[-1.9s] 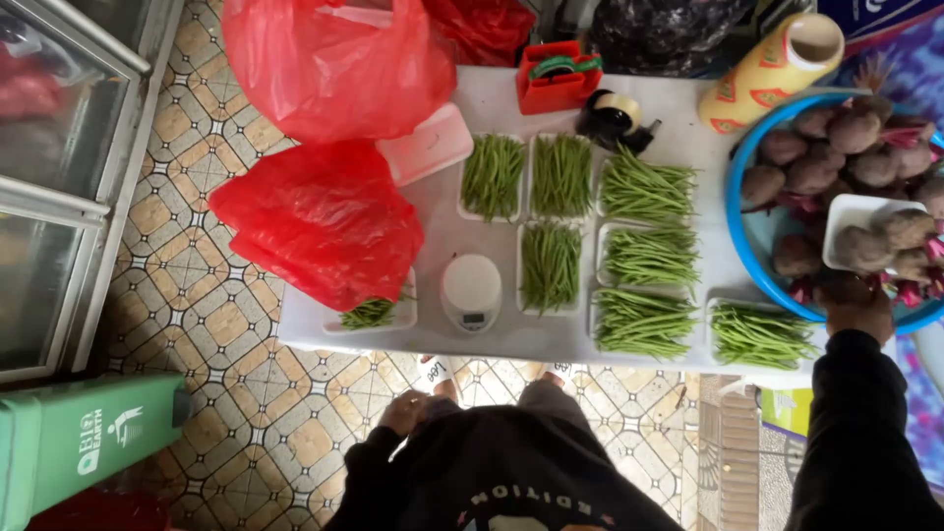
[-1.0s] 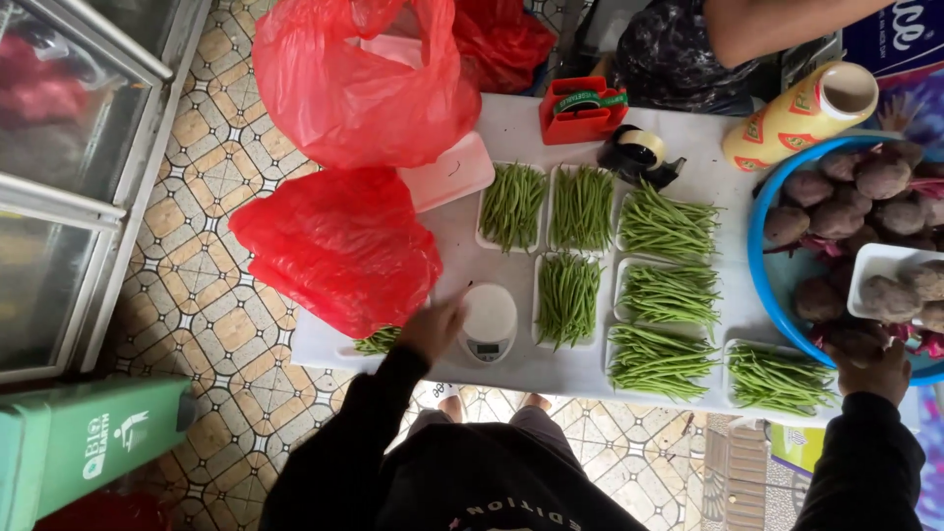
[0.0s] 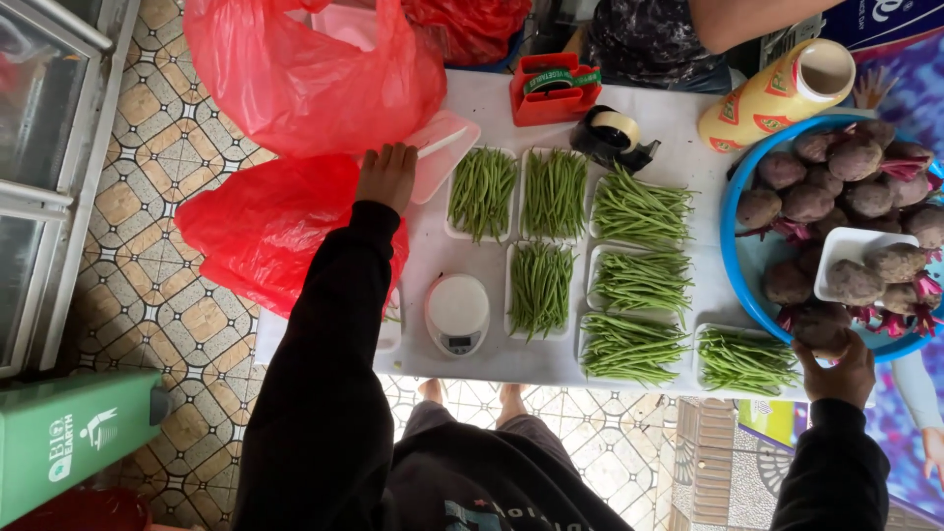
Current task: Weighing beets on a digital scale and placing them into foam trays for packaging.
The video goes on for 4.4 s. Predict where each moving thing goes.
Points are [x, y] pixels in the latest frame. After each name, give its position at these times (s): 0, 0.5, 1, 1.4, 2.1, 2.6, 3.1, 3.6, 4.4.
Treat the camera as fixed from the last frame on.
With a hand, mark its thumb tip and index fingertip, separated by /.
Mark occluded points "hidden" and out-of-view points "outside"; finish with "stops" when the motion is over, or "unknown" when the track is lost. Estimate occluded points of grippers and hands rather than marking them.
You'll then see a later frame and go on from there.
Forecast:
white foam tray: [423, 146] [453, 279] [450, 296] [460, 294] [449, 296] stops
round beet with red stalk: [820, 327] [803, 389] [654, 396] [609, 409] [549, 349] [528, 355] [507, 354] [436, 305] [425, 297]
left hand: [399, 161]/[404, 154] [437, 315]/[450, 303] [453, 339]/[447, 327] [477, 289]/[476, 277] [424, 229]/[426, 232] [482, 292]/[472, 290] [430, 228]/[423, 209] [407, 306]/[400, 289] [407, 309]/[408, 312]
right hand: [795, 343]/[846, 325] [783, 394]/[832, 389] [630, 407]/[677, 396] [586, 424]/[630, 409] [550, 358]/[550, 346] [526, 364]/[536, 342] [493, 374]/[519, 341] [448, 321]/[425, 289] [441, 309]/[419, 289]

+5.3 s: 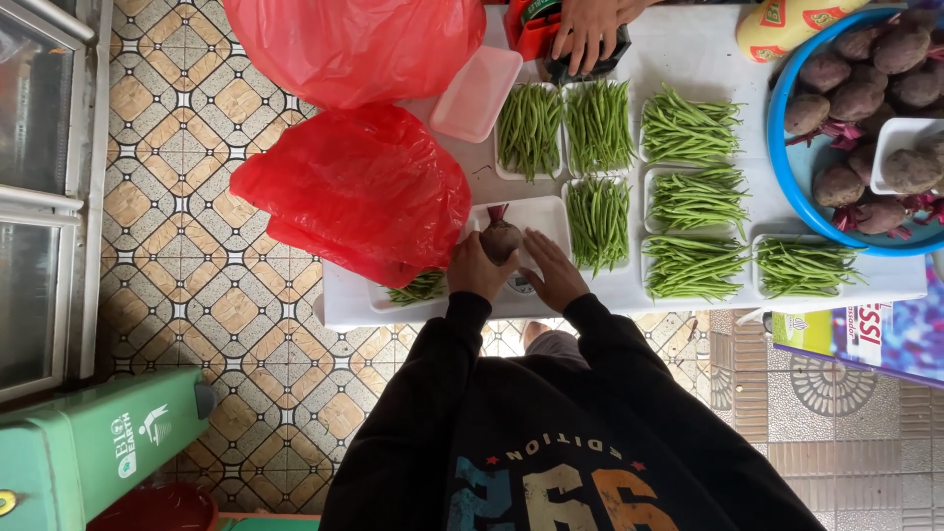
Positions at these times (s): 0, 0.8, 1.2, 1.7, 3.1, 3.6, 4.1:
white foam tray: [521, 233] [523, 234] [523, 233] [525, 235] [524, 227] [536, 213] [517, 228]
dark purple beet with short stalk: hidden hidden hidden hidden [855, 101] [795, 137] [720, 182]
left hand: [521, 257]/[483, 239] [518, 235]/[467, 215] [514, 244]/[472, 239] [512, 241]/[466, 235] [508, 249]/[467, 242] [517, 224]/[469, 223] [511, 248]/[466, 237]
right hand: [522, 270]/[520, 237] [519, 277]/[512, 246] [532, 267]/[526, 249] [679, 293]/[689, 279] [841, 95]/[853, 76] unknown

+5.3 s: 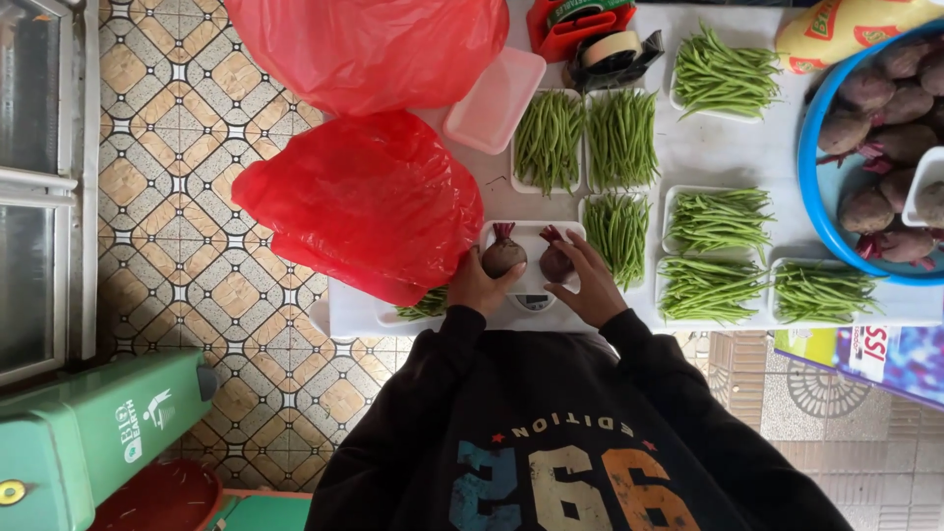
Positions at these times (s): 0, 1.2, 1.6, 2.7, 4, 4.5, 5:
round beet with red stalk: [503, 258] [501, 259] [501, 262] [502, 263] [497, 267] [494, 268] [486, 269]
dark purple beet with short stalk: [559, 261] [569, 276] [572, 274] [573, 273] [730, 256] [847, 191] [828, 189]
left hand: [527, 267]/[480, 247] [525, 269]/[478, 246] [523, 276]/[480, 257] [520, 277]/[472, 259] [518, 269]/[479, 263] [512, 273]/[475, 259] [505, 275]/[467, 263]
right hand: [547, 286]/[553, 242] [552, 297]/[580, 252] [553, 297]/[590, 249] [565, 300]/[619, 253] [703, 255]/[762, 238] [849, 187]/[864, 179] [850, 158]/[866, 142]

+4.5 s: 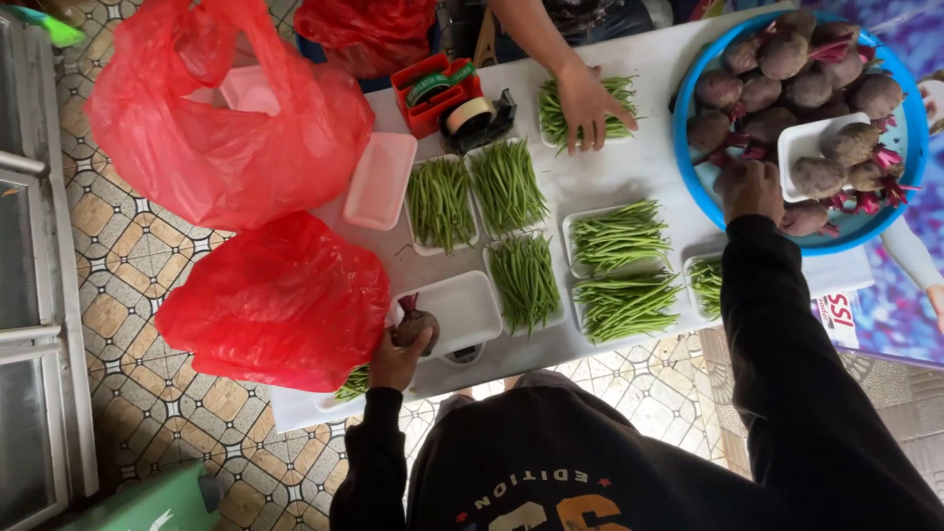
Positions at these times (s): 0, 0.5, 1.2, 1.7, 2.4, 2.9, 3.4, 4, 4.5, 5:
white foam tray: [448, 314] [444, 315] [447, 313] [451, 316] [450, 314] [449, 315] [446, 315] [443, 316] [421, 297] [358, 256]
round beet with red stalk: [416, 330] [413, 331] [416, 330] [418, 332] [419, 331] [417, 333] [416, 335] [413, 340] [402, 332] [372, 287]
left hand: [429, 333]/[401, 324] [427, 335]/[396, 329] [423, 331]/[403, 326] [426, 332]/[405, 328] [428, 332]/[403, 328] [427, 333]/[403, 331] [425, 334]/[402, 334] [421, 338]/[407, 334] [403, 327]/[394, 318] [361, 279]/[355, 292]
right hand: [733, 177]/[744, 167] [733, 148]/[743, 131] [753, 251]/[751, 248] [801, 228]/[828, 207] [805, 202]/[812, 194] [829, 181]/[845, 180] [849, 210]/[850, 216] [820, 221]/[808, 223] [824, 245]/[819, 237] [822, 251]/[818, 241]

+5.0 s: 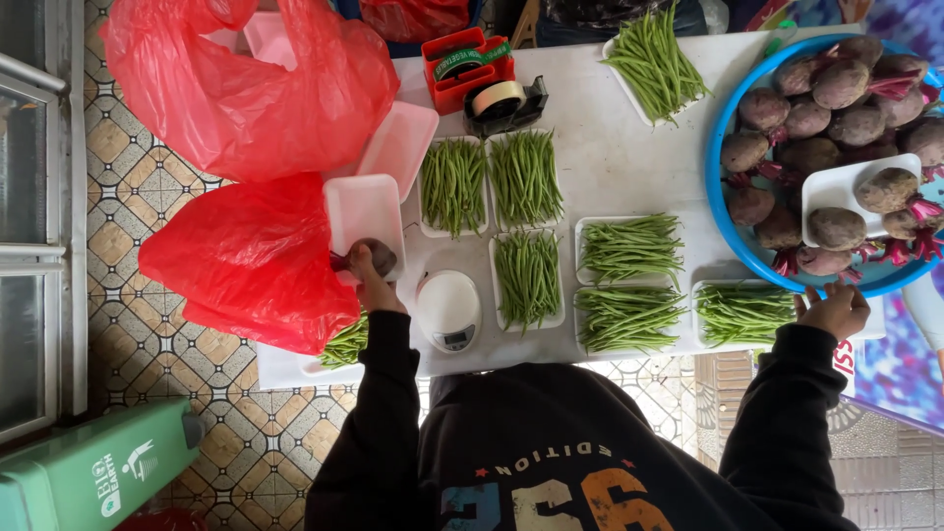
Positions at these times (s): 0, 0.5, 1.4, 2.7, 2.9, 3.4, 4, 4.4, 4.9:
round beet with red stalk: [373, 258] [387, 238] [383, 235] [390, 245] stops
foam tray with three beets: [861, 201] [861, 201] [861, 201] [846, 200] [844, 199] [833, 214] [817, 240] [826, 242] [827, 241]
left hand: [364, 248]/[356, 260] [366, 232]/[392, 236] [359, 227]/[392, 245] [390, 316]/[401, 315] [379, 326]/[393, 324] [385, 317]/[400, 315] [668, 224]/[667, 215] [792, 214]/[784, 197] [792, 216]/[794, 198]
right hand: [844, 293]/[841, 282] [809, 281]/[814, 269] [765, 239]/[772, 246] [820, 231]/[839, 242] [821, 228]/[834, 242] [787, 226]/[815, 259] [795, 266]/[814, 281] [786, 279]/[801, 276] [779, 271]/[825, 272]

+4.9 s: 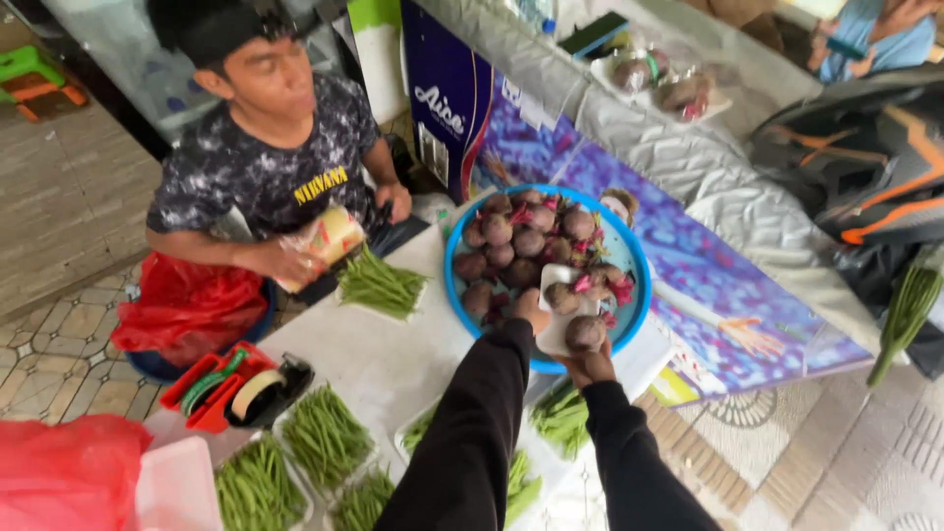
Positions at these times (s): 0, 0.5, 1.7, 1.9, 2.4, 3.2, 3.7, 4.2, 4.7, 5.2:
foam tray with three beets: [575, 313] [560, 334] outside outside outside outside stops
left hand: [545, 309]/[541, 296] [537, 349]/[527, 317] outside outside outside outside outside outside outside outside
right hand: [574, 348]/[602, 326] [581, 372]/[601, 328] outside outside outside/[340, 530] outside/[353, 518] outside outside outside outside

